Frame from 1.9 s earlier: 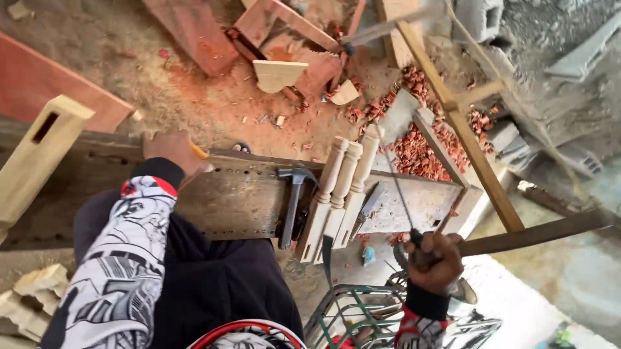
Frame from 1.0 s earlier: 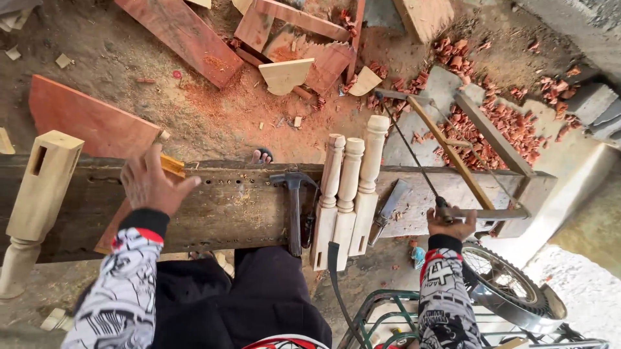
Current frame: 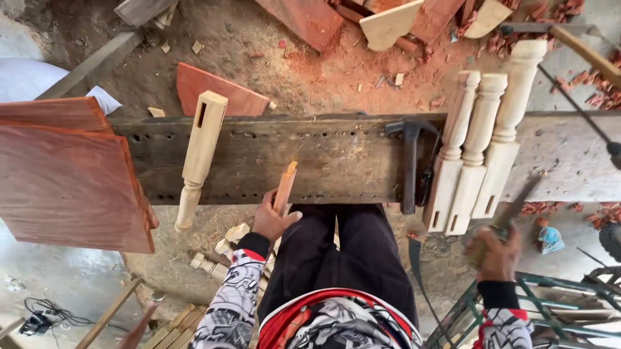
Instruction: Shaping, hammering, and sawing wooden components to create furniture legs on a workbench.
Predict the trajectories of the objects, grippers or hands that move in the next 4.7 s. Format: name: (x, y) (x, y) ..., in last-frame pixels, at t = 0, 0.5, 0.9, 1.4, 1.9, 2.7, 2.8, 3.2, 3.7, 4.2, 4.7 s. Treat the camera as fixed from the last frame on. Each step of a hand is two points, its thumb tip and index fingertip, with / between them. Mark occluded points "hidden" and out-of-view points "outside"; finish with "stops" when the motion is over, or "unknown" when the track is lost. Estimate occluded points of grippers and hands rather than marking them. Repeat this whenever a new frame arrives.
wide chisel with wooden handle: (505, 221) (309, 233) (305, 234) (319, 229) (302, 231) (303, 231) (303, 229) (299, 230) (310, 220) (301, 218) (304, 221)
left hand: (295, 213)/(280, 193) (290, 216)/(279, 206) (290, 218)/(280, 209) (289, 217)/(279, 209) (290, 217)/(279, 209) (293, 217)/(281, 210) (293, 217)/(281, 210) (297, 216)/(285, 210) stops
right hand: (482, 228)/(495, 219) (306, 236)/(308, 218) (306, 236)/(300, 239) (304, 235)/(313, 232) (292, 233)/(302, 209) (295, 229)/(296, 207) (294, 228)/(294, 207) (291, 229)/(293, 206) (301, 213)/(302, 197) (295, 212)/(294, 196) (297, 214)/(293, 203)

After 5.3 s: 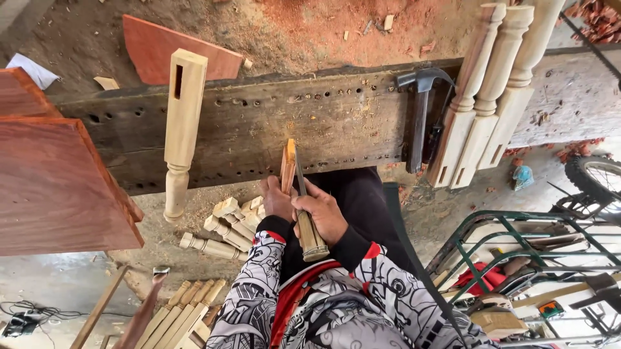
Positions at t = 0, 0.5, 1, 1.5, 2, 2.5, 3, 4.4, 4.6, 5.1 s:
reddish wooden rail with tenons: (288, 167) (283, 167) (289, 169) (288, 163) (289, 163) (290, 164) (287, 163) (332, 176) (332, 176) (325, 183)
wide chisel with wooden handle: (305, 206) (296, 201) (302, 192) (305, 182) (309, 192) (310, 193) (305, 180) (376, 130) stops
pale turned wooden leg with mortise: (181, 134) (181, 134) (181, 134) (181, 134) (181, 134) (181, 134) (181, 134) (181, 134) (173, 133) (202, 154)
left hand: (292, 187)/(279, 183) (289, 188)/(277, 186) (296, 187)/(279, 183) (294, 187)/(280, 180) (294, 187)/(280, 179) (293, 187)/(280, 179) (293, 187)/(279, 181) (247, 148)/(194, 134) (194, 120)/(136, 93) (223, 145)/(208, 123)
right hand: (297, 201)/(289, 180) (289, 191)/(284, 180) (296, 180)/(292, 172) (297, 176)/(293, 174) (299, 185)/(292, 175) (300, 185)/(293, 176) (299, 174)/(296, 171) (366, 197)/(334, 189) (374, 187)/(337, 188) (366, 196)/(330, 193)

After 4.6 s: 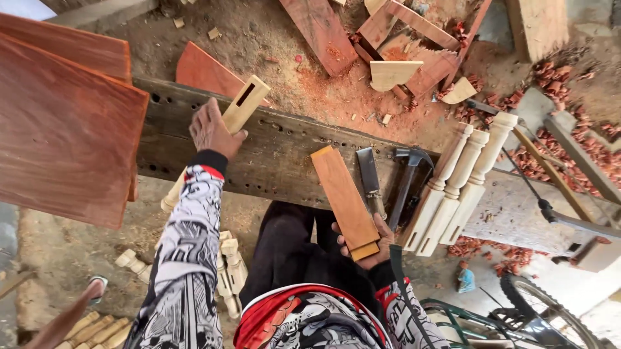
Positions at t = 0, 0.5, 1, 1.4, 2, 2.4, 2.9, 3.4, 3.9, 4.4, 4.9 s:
reddish wooden rail with tenons: (344, 202) (341, 204) (335, 211) (338, 226) (327, 223) (324, 215) (327, 218) (337, 217) (326, 215) (315, 202) (315, 213)
pale turned wooden leg with mortise: (215, 141) (228, 165) (234, 169) (242, 171) (251, 168) (243, 169) (242, 174) (259, 172) (289, 172) (289, 163) (289, 163)
left hand: (243, 134)/(211, 102) (254, 160)/(249, 140) (283, 177)/(267, 150) (289, 180)/(276, 165) (259, 175)/(250, 145) (245, 176)/(255, 149) (258, 184)/(261, 157) (267, 189)/(256, 166) (280, 189)/(292, 160) (244, 159)/(265, 164) (255, 164)/(266, 164)
right hand: (378, 216)/(345, 214) (373, 219)/(341, 214) (378, 243)/(340, 231) (369, 257)/(341, 244) (357, 258)/(316, 253) (354, 243)/(318, 233) (355, 243)/(324, 234) (368, 244)/(335, 234) (358, 253)/(344, 225) (356, 208)/(341, 215) (356, 222)/(335, 224)

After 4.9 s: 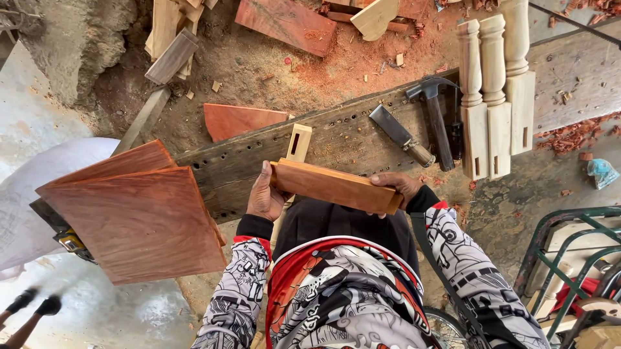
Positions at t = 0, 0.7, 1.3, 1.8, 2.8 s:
reddish wooden rail with tenons: (336, 186) (340, 198) (352, 181) (332, 174) (355, 177)
pale turned wooden leg with mortise: (296, 153) (293, 169) (283, 177) (282, 183) (292, 192)
left hand: (264, 164)/(278, 162) (280, 161)/(284, 169) (301, 169)/(291, 148) (297, 159)/(281, 152) (335, 146)/(342, 150)
right hand: (375, 178)/(361, 189) (376, 200)/(348, 200) (388, 186)/(359, 196) (361, 179)/(339, 184) (361, 177)/(364, 164)

